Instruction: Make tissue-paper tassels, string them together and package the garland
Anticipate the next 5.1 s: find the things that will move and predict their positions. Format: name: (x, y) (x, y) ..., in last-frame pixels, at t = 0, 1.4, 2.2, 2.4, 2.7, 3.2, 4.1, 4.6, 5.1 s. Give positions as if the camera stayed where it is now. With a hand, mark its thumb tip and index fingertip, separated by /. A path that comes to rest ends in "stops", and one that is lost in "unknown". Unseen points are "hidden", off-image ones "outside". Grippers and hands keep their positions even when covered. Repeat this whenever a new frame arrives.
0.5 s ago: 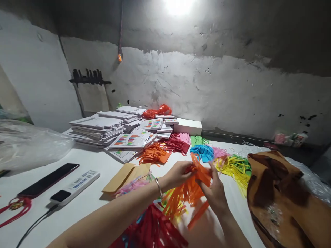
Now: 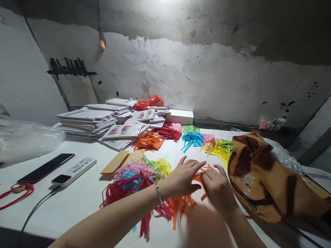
orange fringed tissue-paper tassel: (195, 185) (199, 221) (198, 219) (197, 215) (195, 212) (196, 213) (194, 215) (194, 221) (191, 216)
left hand: (197, 187)/(205, 163) (192, 240)/(199, 237) (182, 225)/(189, 230) (185, 209)/(185, 215) (188, 204)/(185, 210) (190, 220)/(190, 223) (188, 214)/(188, 211) (187, 219)/(186, 223) (185, 216)/(187, 219)
right hand: (206, 176)/(200, 180) (209, 247)/(204, 231) (210, 221)/(206, 224) (207, 211)/(207, 218) (205, 213)/(201, 208) (202, 222)/(197, 218) (199, 217)/(196, 222) (207, 223)/(202, 226) (199, 219)/(193, 221)

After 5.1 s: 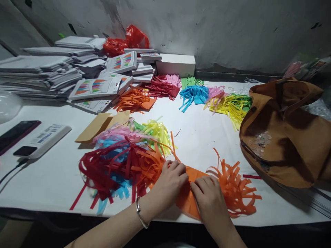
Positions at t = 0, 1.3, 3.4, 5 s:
orange fringed tissue-paper tassel: (190, 181) (198, 183) (295, 218) hidden
left hand: (183, 180)/(186, 182) (193, 183)/(189, 187) (323, 224)/(290, 212) (276, 148)/(269, 152)
right hand: (199, 186)/(192, 186) (207, 188)/(199, 187) (294, 214)/(290, 213) unknown

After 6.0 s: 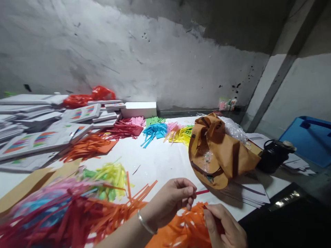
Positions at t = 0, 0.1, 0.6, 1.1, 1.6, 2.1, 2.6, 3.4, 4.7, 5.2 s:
orange fringed tissue-paper tassel: hidden (200, 224) (167, 245) outside outside outside outside (65, 202) stops
orange fringed tissue-paper tassel: (168, 233) (168, 233) (168, 233) (168, 233) (168, 233) (168, 233) (168, 233) (157, 239) (149, 237) (141, 235)
left hand: (198, 190)/(195, 192) (188, 204)/(187, 208) (152, 232)/(153, 244) (142, 245)/outside outside outside outside outside/(150, 245) (132, 239)/(131, 246) (121, 236)/(132, 225)

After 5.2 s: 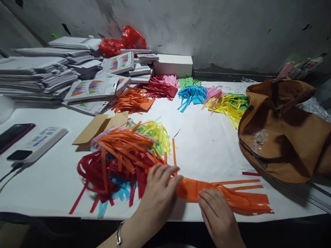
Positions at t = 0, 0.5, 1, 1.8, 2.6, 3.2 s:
left hand: (175, 186)/(184, 180) (180, 191)/(182, 196) (180, 179)/(179, 184) (182, 190)/(183, 196) (187, 190)/(187, 193) (185, 185)/(186, 192)
right hand: (206, 203)/(198, 197) (207, 197)/(203, 200) (209, 185)/(208, 187) (205, 193)/(202, 195) (192, 191)/(188, 194) (210, 190)/(206, 195)

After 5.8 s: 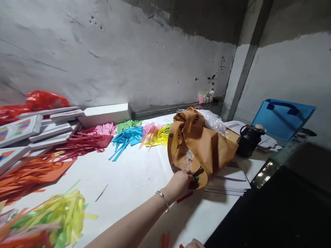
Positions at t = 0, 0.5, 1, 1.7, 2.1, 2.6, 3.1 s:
left hand: (191, 183)/(193, 187) (190, 176)/(192, 177) outside/(155, 242) outside outside outside outside

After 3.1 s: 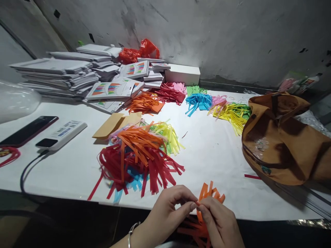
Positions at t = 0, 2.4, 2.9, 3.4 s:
orange fringed tissue-paper tassel: (203, 210) (157, 174) (154, 126) (154, 126)
brown fabric bag: (284, 140) (284, 140) (280, 139) (271, 136)
right hand: (202, 208)/(196, 213) (153, 193)/(154, 167) (272, 152)/(290, 140) (254, 155)/(258, 154)

